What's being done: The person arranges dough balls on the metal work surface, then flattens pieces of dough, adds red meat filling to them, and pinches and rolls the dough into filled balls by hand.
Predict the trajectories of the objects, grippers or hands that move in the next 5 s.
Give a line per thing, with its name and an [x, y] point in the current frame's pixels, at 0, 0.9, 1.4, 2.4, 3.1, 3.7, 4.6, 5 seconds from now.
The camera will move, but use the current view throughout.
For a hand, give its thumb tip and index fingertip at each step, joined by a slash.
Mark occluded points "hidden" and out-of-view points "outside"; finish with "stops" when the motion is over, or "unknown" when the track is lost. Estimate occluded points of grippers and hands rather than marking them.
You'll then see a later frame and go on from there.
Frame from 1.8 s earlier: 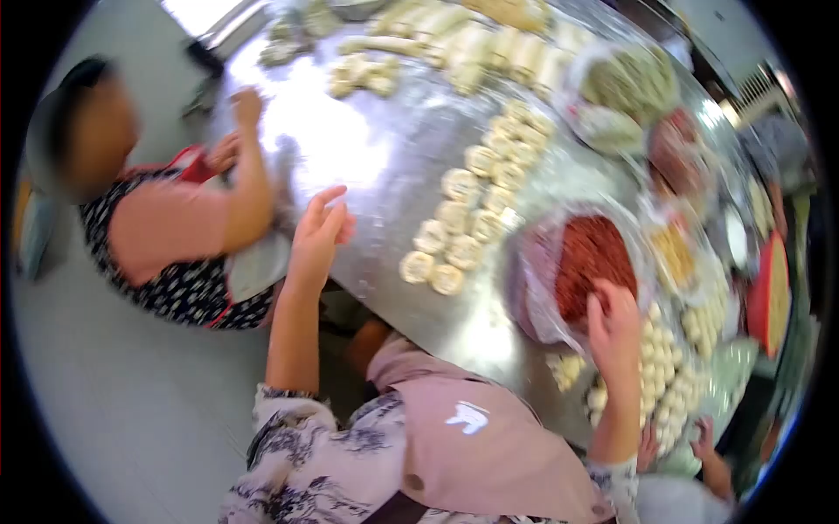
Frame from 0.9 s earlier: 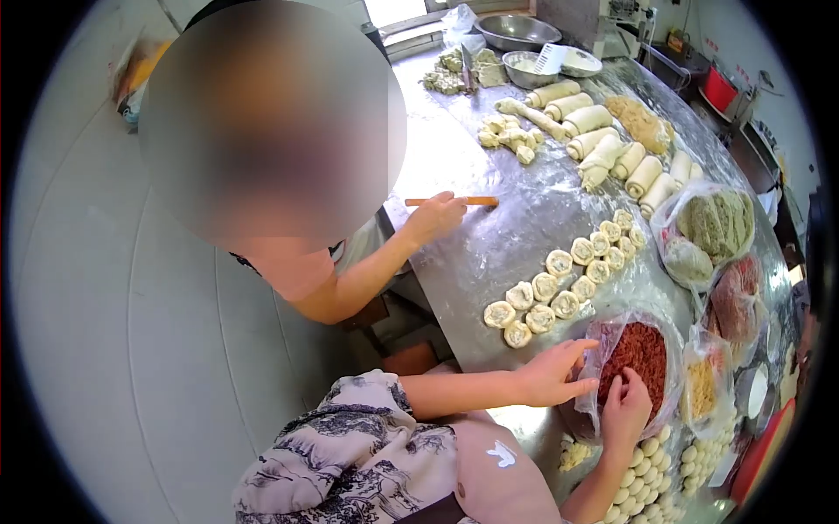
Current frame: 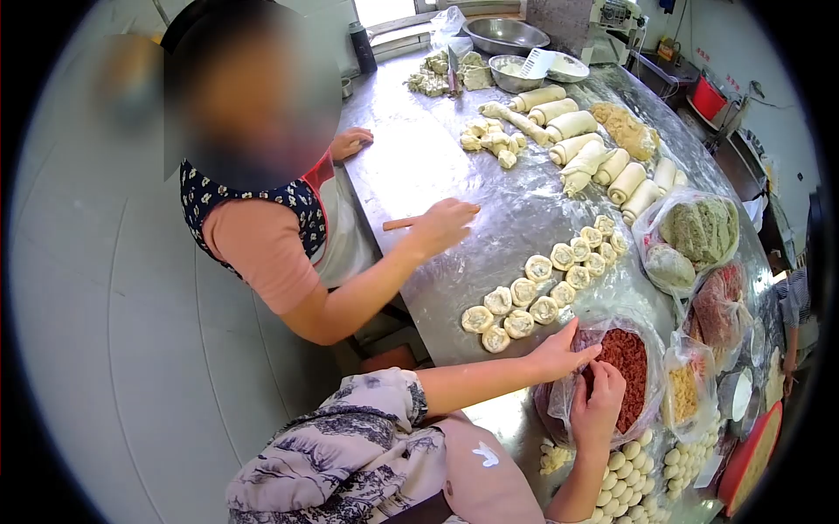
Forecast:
clear plastic bag of red meat filling: [607, 380] [623, 391] [621, 387] [608, 373] [615, 379] [609, 380] [597, 379] [602, 374]
left hand: [599, 348]/[574, 317] [587, 367]/[592, 351] [581, 360]/[584, 336] [588, 352]/[577, 322] [578, 342]/[579, 330] [572, 325]/[573, 331] [571, 314]/[577, 324] [578, 313]/[579, 321]
right hand: [583, 382]/[595, 363] [569, 394]/[579, 371] [575, 401]/[583, 380] [593, 394]/[596, 382] [585, 373]/[593, 355] [590, 357]/[593, 349] [583, 337]/[595, 328] [579, 350]/[591, 332]

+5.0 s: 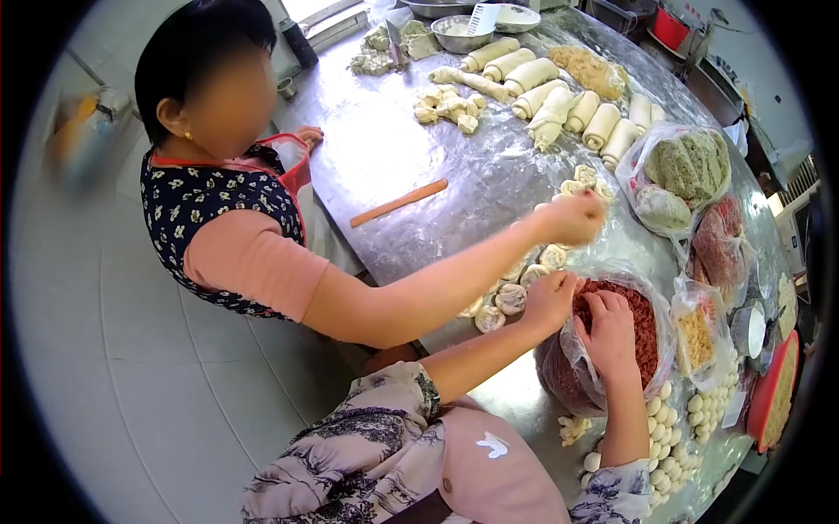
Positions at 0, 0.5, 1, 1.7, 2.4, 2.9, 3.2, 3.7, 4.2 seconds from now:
clear plastic bag of red meat filling: [608, 338] [610, 345] [602, 351] [611, 335] [613, 346] [608, 349] [603, 351] [614, 352] [620, 350]
left hand: [572, 276]/[574, 284] [627, 278]/[628, 282] [627, 329]/[631, 323] [592, 388]/[614, 353] [584, 415]/[595, 414] [593, 393]/[619, 369] [599, 296]/[569, 271] [613, 297]/[600, 282] [629, 334]/[650, 307]
right hand: [580, 317]/[590, 296] [588, 325]/[595, 307] [625, 343]/[634, 326] [635, 365]/[647, 345] [621, 413]/[637, 397] [642, 389]/[664, 373] [632, 329]/[656, 305] [687, 284]/[689, 288] [655, 371]/[670, 356]

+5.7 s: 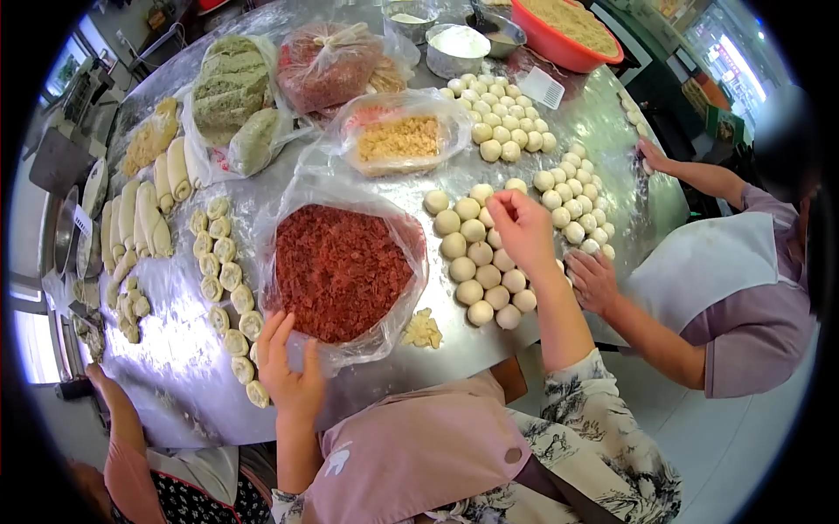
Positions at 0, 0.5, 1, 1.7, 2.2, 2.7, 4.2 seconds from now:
left hand: [304, 343]/[291, 317] [258, 333]/[248, 317] [253, 322]/[250, 312] [264, 350]/[262, 337] [272, 405]/[269, 395] [286, 391]/[285, 380] [509, 324]/[514, 274]
right hand: [490, 203]/[492, 205] [476, 54]/[487, 54] [457, 43]/[464, 44] [485, 178]/[478, 180] [499, 233]/[496, 234] [533, 251]/[530, 247] [531, 310]/[542, 276]

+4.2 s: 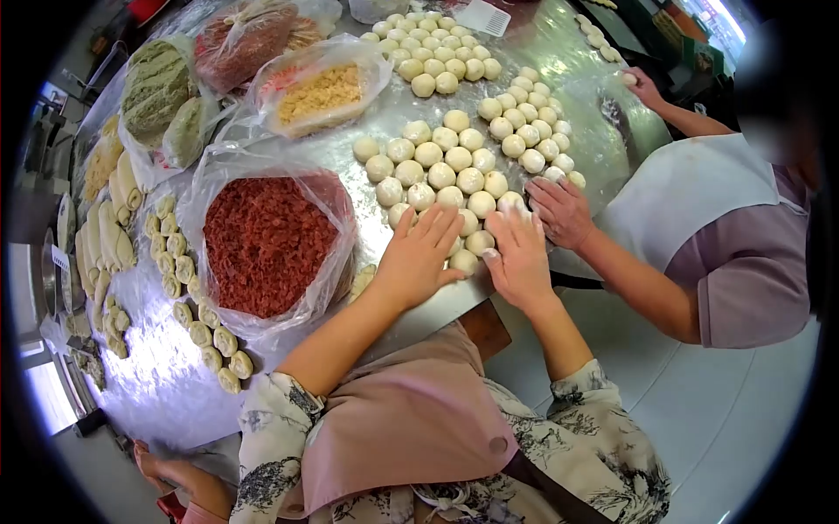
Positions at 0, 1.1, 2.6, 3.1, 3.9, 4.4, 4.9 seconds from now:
small cluster of dough balls: [531, 128] [531, 128] [531, 128] [531, 130] [554, 68] [532, 24] [531, 27]
left hand: [462, 273]/[459, 214] [465, 276]/[459, 210] [512, 198]/[511, 144] [507, 157]/[519, 88] [545, 88]/[527, 38] [544, 93]/[524, 48] [486, 236]/[478, 171]
right hand: [486, 253]/[492, 213] [490, 252]/[494, 223] [550, 210]/[570, 181] [532, 190]/[587, 169] [545, 95]/[588, 90] [529, 54]/[570, 47] [518, 119]/[537, 110]

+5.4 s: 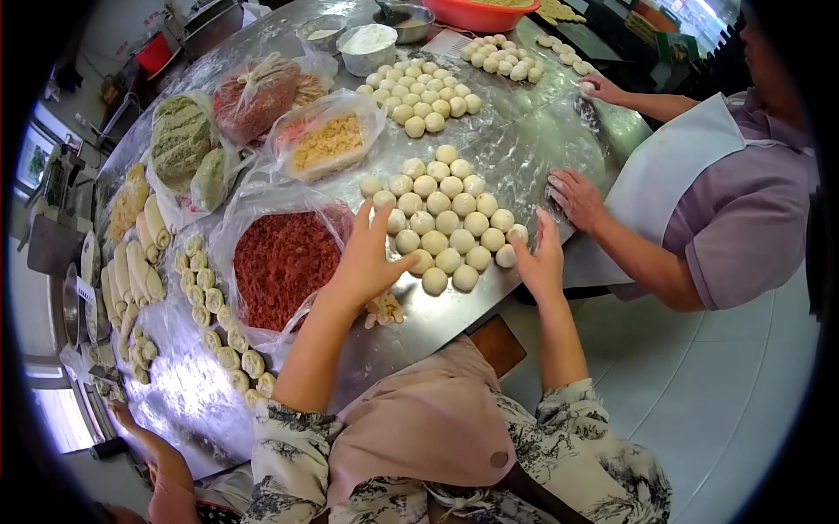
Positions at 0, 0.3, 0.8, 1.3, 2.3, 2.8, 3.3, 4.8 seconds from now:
large cluster of dough balls: [446, 219] [449, 217] [450, 217] [447, 227] [449, 218] [454, 219] [460, 216] [514, 179]
left hand: [413, 260]/[387, 201] [406, 191]/[367, 166] [411, 180]/[384, 176] [427, 186]/[402, 162] [368, 240]/[403, 159] [378, 238]/[438, 174] [391, 239]/[441, 176] [451, 200]/[486, 142]
right hand: [516, 234]/[540, 211] [504, 221]/[517, 211] [503, 178]/[506, 168] [428, 163]/[428, 159] [438, 309]/[503, 265] [423, 295]/[501, 262] [421, 282]/[497, 249] [493, 249]/[554, 212]

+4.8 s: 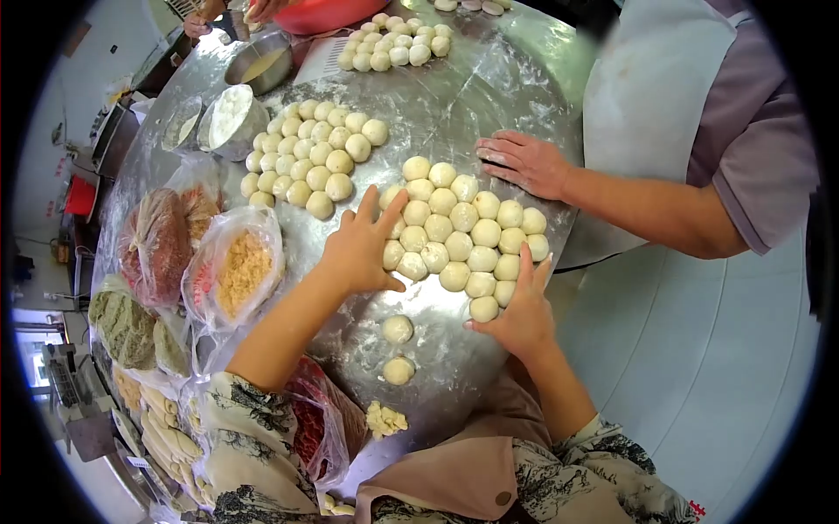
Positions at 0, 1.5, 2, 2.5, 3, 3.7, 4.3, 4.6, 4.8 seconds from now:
large cluster of dough balls: [464, 234] [466, 231] [481, 187] [491, 160] [491, 161] [480, 161] stops
single dough ball: [397, 329] [397, 329] [397, 329] [397, 329] [397, 329] [389, 339] [486, 228] stops
single dough ball: [399, 371] [399, 371] [399, 371] [399, 371] [399, 371] [402, 365] [466, 215] stops
left hand: [397, 292]/[408, 194] [415, 276]/[410, 186] [434, 226]/[431, 146] [452, 205]/[441, 124] [446, 213]/[427, 122] [414, 382]/[385, 355] [461, 227]/[460, 198] [463, 228]/[449, 198] [463, 235]/[447, 202]
right hand: [471, 325]/[532, 245] [472, 322]/[529, 234] [484, 269]/[541, 185] [505, 234]/[556, 155] [505, 264]/[555, 190] [412, 341]/[379, 327] [478, 243]/[492, 215] stops

